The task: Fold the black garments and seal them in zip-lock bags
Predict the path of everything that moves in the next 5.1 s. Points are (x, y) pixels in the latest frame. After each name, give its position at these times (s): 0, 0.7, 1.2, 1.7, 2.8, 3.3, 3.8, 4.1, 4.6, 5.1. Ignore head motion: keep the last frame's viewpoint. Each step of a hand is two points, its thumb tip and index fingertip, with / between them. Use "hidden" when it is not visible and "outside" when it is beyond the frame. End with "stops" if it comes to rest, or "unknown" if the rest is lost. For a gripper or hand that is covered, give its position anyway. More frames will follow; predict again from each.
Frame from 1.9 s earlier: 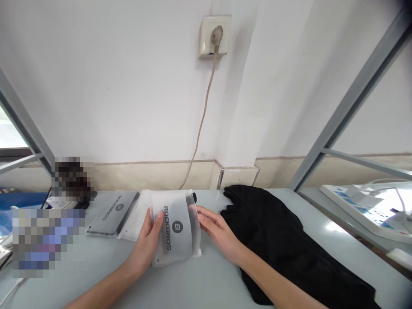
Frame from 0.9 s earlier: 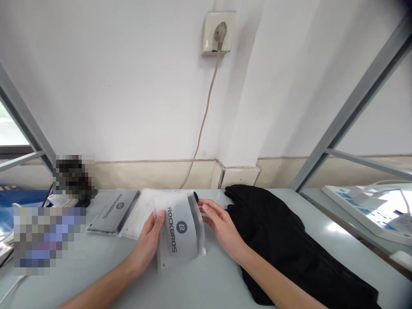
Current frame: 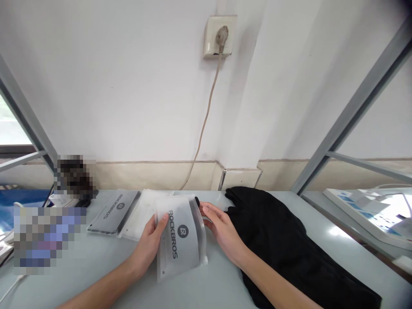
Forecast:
ROCKBROS zip-lock bag with folded black garment: (181, 235) (188, 248) (189, 248) (189, 249) (187, 241) (185, 240) (186, 240) (186, 240) (186, 242) (188, 247)
left hand: (168, 213)/(174, 211) (176, 220)/(183, 220) (179, 221)/(185, 223) (179, 221)/(185, 223) (176, 218)/(181, 219) (175, 217)/(178, 218) (175, 217)/(179, 219) (175, 218)/(178, 221) (176, 218)/(179, 222) (179, 221)/(182, 228)
right hand: (203, 206)/(194, 205) (197, 211)/(202, 222) (196, 212)/(203, 223) (196, 211)/(204, 223) (199, 209)/(196, 211) (193, 217)/(193, 223) (193, 217)/(197, 227) (193, 217)/(195, 226) (193, 217)/(197, 226) (193, 217)/(200, 228)

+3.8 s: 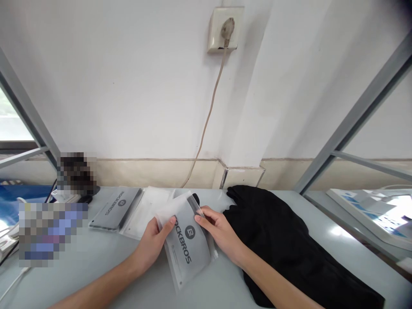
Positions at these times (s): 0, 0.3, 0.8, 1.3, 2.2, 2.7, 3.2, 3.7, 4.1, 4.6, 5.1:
ROCKBROS zip-lock bag with folded black garment: (187, 238) (187, 238) (187, 240) (190, 245) stops
left hand: (177, 215)/(180, 217) (176, 215)/(180, 218) (178, 216)/(180, 220) (180, 219)/(184, 225) (181, 221)/(185, 226) (181, 220)/(184, 225) (181, 220)/(186, 225) (181, 221)/(186, 224) stops

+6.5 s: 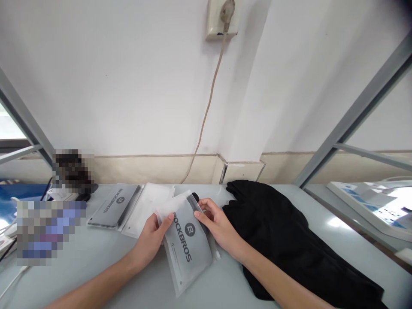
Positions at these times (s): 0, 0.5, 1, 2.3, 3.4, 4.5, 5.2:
left hand: (176, 212)/(178, 215) (176, 212)/(178, 217) (175, 213)/(177, 219) (174, 212)/(175, 220) (182, 221)/(181, 216) stops
right hand: (195, 210)/(198, 211) (195, 210)/(196, 208) (194, 211)/(200, 218) (194, 211)/(206, 221) (195, 210)/(199, 212) (195, 209)/(204, 220) (195, 210)/(204, 220)

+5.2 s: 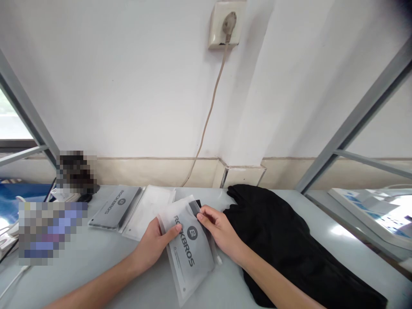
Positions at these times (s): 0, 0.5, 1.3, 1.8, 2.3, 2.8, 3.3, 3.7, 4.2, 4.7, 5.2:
ROCKBROS zip-lock bag with folded black garment: (190, 243) (190, 243) (188, 243) (187, 230) (197, 247) (198, 251) (193, 256) (196, 259) (192, 268) (190, 282) (192, 259)
left hand: (183, 223)/(182, 219) (183, 223)/(183, 220) (181, 222)/(182, 219) (157, 204)/(168, 208) (176, 215)/(176, 214) (177, 216)/(172, 222) (176, 216)/(172, 225) (185, 233)/(179, 248) (181, 230)/(183, 231) (186, 234)/(183, 243) (181, 225)/(173, 233)
right hand: (197, 213)/(206, 224) (197, 213)/(207, 224) (196, 214)/(201, 221) (198, 211)/(199, 216) (198, 213)/(203, 227) (198, 213)/(206, 226) (198, 213)/(201, 221) (198, 214)/(199, 216) (195, 219)/(200, 227) (186, 239)/(194, 246) (201, 210)/(207, 219)

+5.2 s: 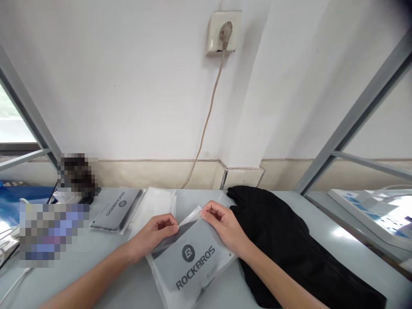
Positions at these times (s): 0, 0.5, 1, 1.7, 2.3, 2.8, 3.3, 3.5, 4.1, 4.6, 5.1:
ROCKBROS zip-lock bag with folded black garment: (192, 259) (198, 234) (197, 227) (199, 228) (210, 260) (218, 272) (217, 269) (215, 270) (215, 271) (207, 274) (206, 245)
left hand: (181, 226)/(174, 234) (171, 211)/(165, 220) (168, 206)/(168, 213) (172, 212)/(166, 214) (182, 227)/(179, 231) (188, 235)/(183, 236) (184, 230)/(183, 233) (188, 246)/(180, 239) (187, 238)/(182, 246) (189, 235)/(188, 239) (172, 214)/(170, 220)
right hand: (201, 211)/(207, 220) (214, 198)/(217, 207) (218, 196)/(218, 204) (217, 196)/(218, 204) (193, 229)/(189, 229) (189, 233)/(188, 236) (198, 231)/(201, 235) (196, 233)/(198, 239) (194, 231)/(196, 238) (192, 234)/(192, 240) (204, 211)/(204, 221)

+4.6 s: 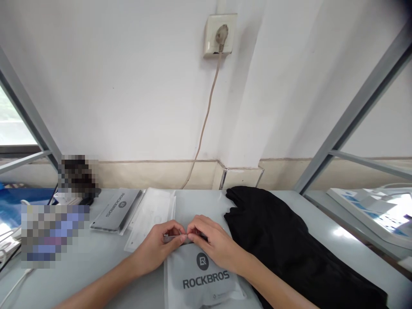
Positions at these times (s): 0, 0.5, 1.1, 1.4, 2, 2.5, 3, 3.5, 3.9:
ROCKBROS zip-lock bag with folded black garment: (204, 273) (203, 244) (169, 214) (134, 193) (130, 192) (118, 207) (118, 209) (113, 209) (113, 209)
left hand: (187, 235)/(186, 238) (171, 214)/(168, 220) (165, 204)/(163, 202) (133, 183)/(126, 179) (128, 181)/(121, 179) (115, 191)/(110, 182) (132, 200)/(126, 191) (163, 219)/(168, 214) (163, 220)/(168, 214)
right hand: (190, 234)/(190, 239) (202, 211)/(202, 221) (195, 218)/(196, 218) (202, 208)/(202, 207) (203, 211)/(201, 209) (203, 213)/(202, 210) (230, 196)/(227, 196) (258, 195)/(259, 194) (260, 193)/(262, 194)

